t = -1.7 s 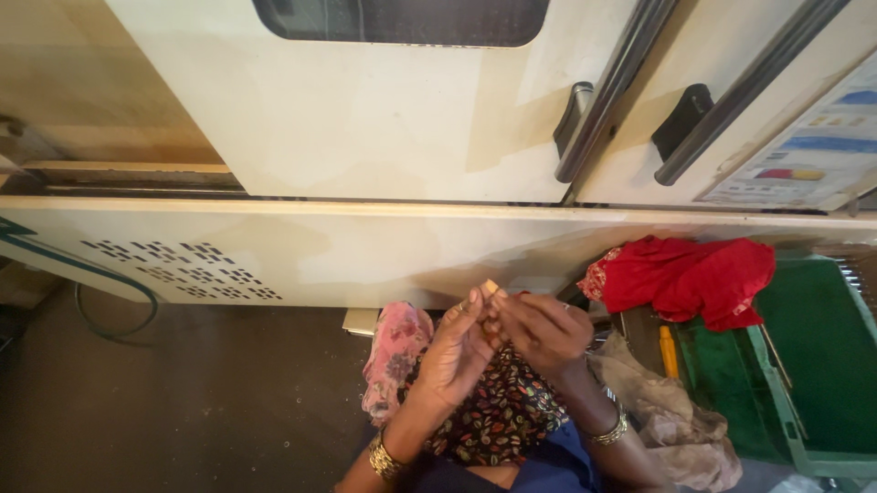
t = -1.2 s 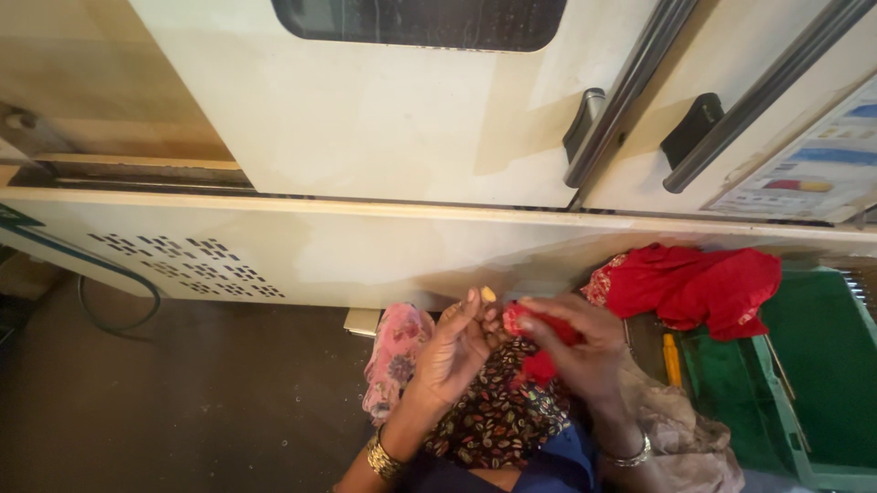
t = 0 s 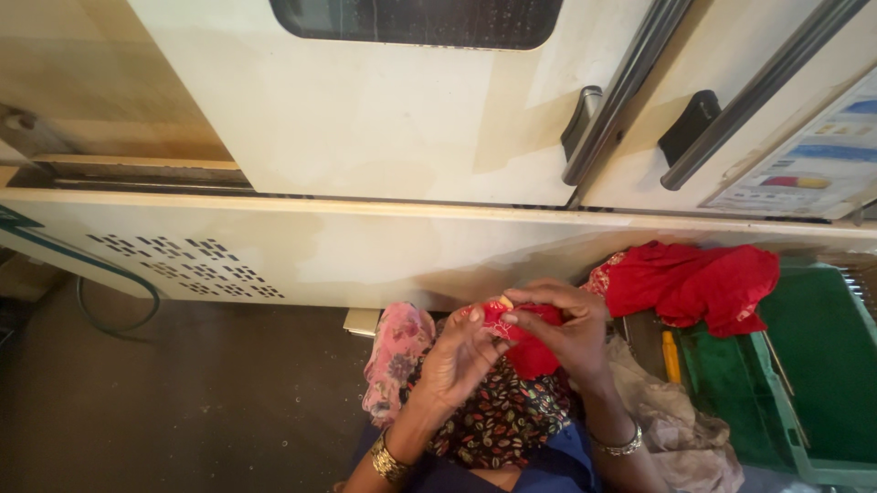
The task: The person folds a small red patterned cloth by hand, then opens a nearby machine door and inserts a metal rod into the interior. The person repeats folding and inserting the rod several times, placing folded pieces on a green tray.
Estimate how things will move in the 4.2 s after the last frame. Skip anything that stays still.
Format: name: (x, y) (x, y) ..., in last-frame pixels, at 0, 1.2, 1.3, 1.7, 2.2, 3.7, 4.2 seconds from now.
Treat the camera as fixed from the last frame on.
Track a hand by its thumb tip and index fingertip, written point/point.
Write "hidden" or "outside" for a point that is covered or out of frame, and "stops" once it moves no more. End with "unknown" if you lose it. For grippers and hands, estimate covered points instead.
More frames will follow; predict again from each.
small red patterned cloth strip: (522, 338) (510, 334) (511, 338) (521, 343) (477, 323) (534, 303) (540, 303)
left hand: (480, 320)/(485, 314) (485, 319)/(492, 320) (488, 323)/(501, 324) (502, 353)/(511, 372) (479, 325)/(490, 320) (498, 291)/(500, 290) (521, 291)/(501, 323)
right hand: (511, 318)/(513, 292) (515, 322)/(512, 311) (517, 322)/(514, 310) (544, 319)/(520, 311) (479, 369)/(470, 375) (539, 293)/(543, 295) (538, 311)/(553, 308)

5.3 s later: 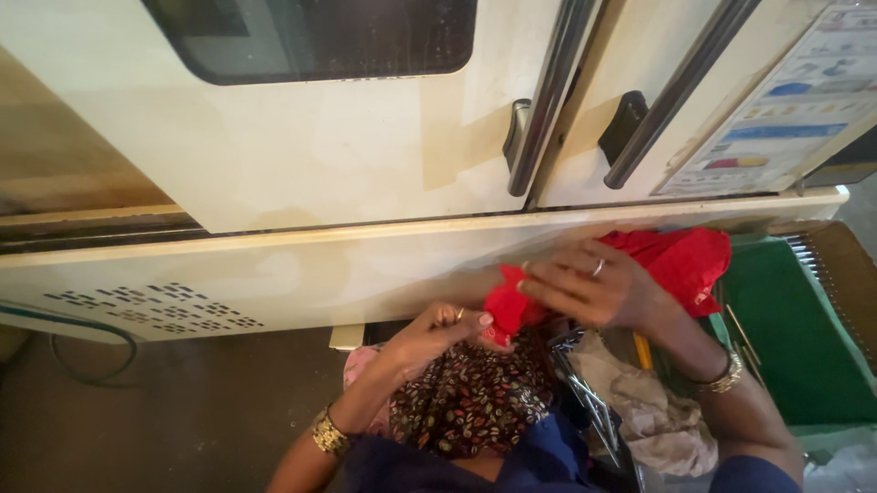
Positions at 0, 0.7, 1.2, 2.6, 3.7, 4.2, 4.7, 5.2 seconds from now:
small red patterned cloth strip: (506, 305) (470, 273) (452, 281) (468, 295) (465, 313) (470, 325) (487, 311) (451, 272)
left hand: (487, 322)/(499, 341) (474, 293)/(475, 279) (442, 285)/(447, 290) (430, 281)/(453, 289) (440, 294)/(450, 319) (458, 302)/(438, 339) (464, 300)/(464, 330) (456, 290)/(451, 275)
right hand: (549, 288)/(525, 281) (549, 283)/(530, 247) (499, 299)/(494, 272) (489, 308)/(488, 299) (485, 309)/(481, 293) (490, 317)/(475, 308) (499, 294)/(473, 290) (557, 297)/(550, 261)

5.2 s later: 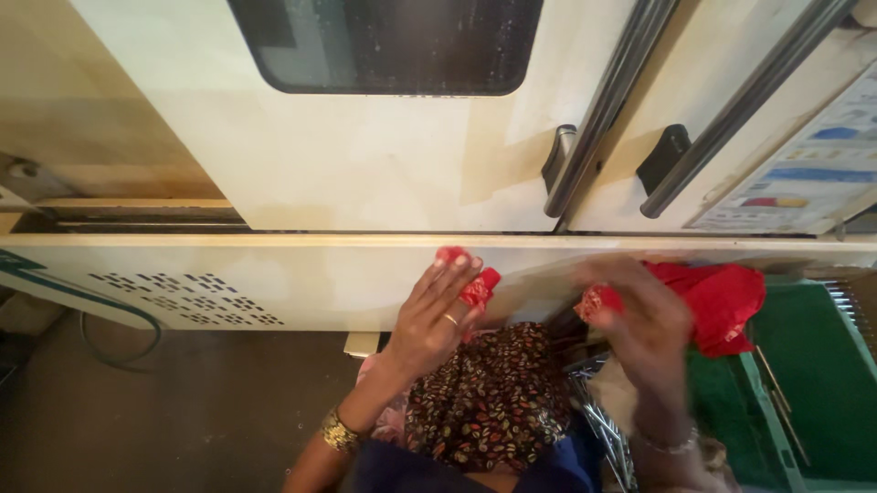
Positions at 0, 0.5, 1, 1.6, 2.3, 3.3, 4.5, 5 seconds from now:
small red patterned cloth strip: (477, 285) (489, 308) (446, 279) (467, 285) (461, 279) (484, 319) (502, 320) (523, 328)
left hand: (481, 303)/(477, 289) (457, 304)/(459, 295) (435, 290)/(433, 276) (429, 278)/(425, 261) (441, 271)/(444, 252) (480, 350)/(490, 308) (455, 308)/(439, 352) (479, 306)/(472, 344)
right hand: (589, 318)/(581, 281) (491, 320)/(491, 312) (511, 352)/(513, 331) (506, 303)/(505, 294) (509, 334)/(513, 337) (511, 322)/(506, 316) (539, 307)/(522, 279) (523, 317)/(514, 294)

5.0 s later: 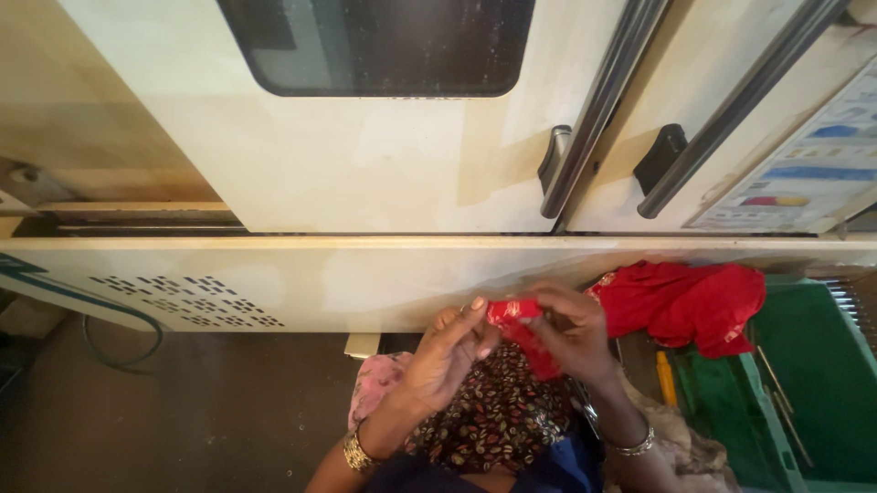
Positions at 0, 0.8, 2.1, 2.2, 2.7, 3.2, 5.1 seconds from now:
small red patterned cloth strip: (521, 326) (511, 327) (537, 318) (533, 322) (541, 339) (571, 325) outside
cream sliding machine door with window: (391, 136) (391, 136) (391, 136) (391, 136) (391, 136) (391, 136) (394, 163)
left hand: (476, 304)/(469, 341) (474, 298)/(505, 309) (487, 303)/(497, 316) (489, 304)/(498, 318) (514, 304)/(531, 312) (563, 279)/(576, 267) (402, 91)/(342, 71)
right hand: (521, 316)/(512, 292) (511, 335)/(512, 336) (560, 294)/(558, 291) (545, 289)/(556, 302) (530, 317)/(532, 296) (571, 287)/(594, 269) (767, 484)/outside

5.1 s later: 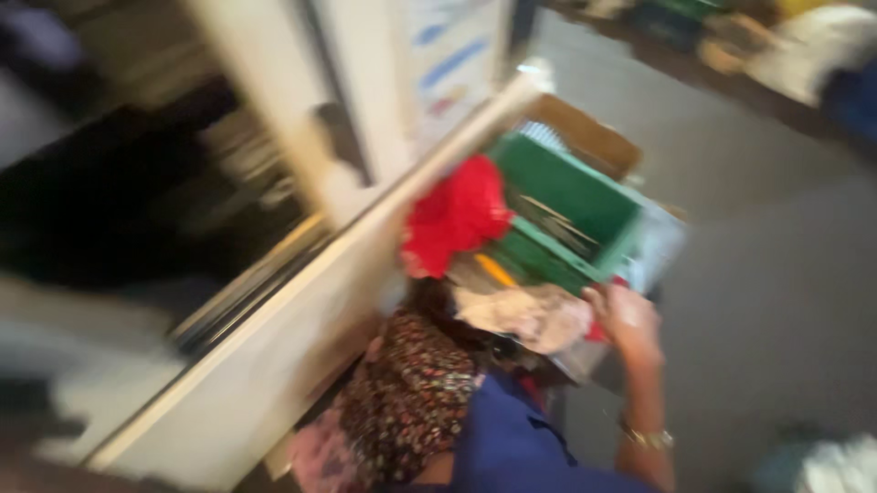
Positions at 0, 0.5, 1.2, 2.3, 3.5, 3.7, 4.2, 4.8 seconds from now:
cream sliding machine door with window: (48, 377) outside outside outside outside outside outside outside
left hand: (18, 276)/outside outside outside outside outside outside outside outside
right hand: (589, 293)/(597, 300) (105, 242)/(96, 241) outside outside outside outside outside outside

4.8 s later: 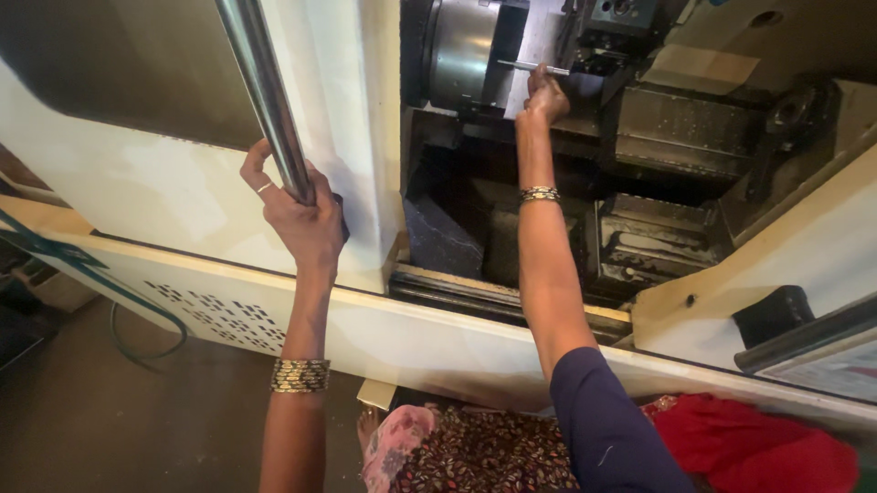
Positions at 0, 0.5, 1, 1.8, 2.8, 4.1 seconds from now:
cream sliding machine door with window: (192, 174) (196, 164) (279, 188) (392, 220) (560, 281) (482, 213)
thin metal rod: (533, 67) (550, 52) (550, 52) hidden hidden hidden
right hand: (541, 62)/(539, 66) (516, 125)/(530, 111) outside (797, 435)/(836, 416) outside outside

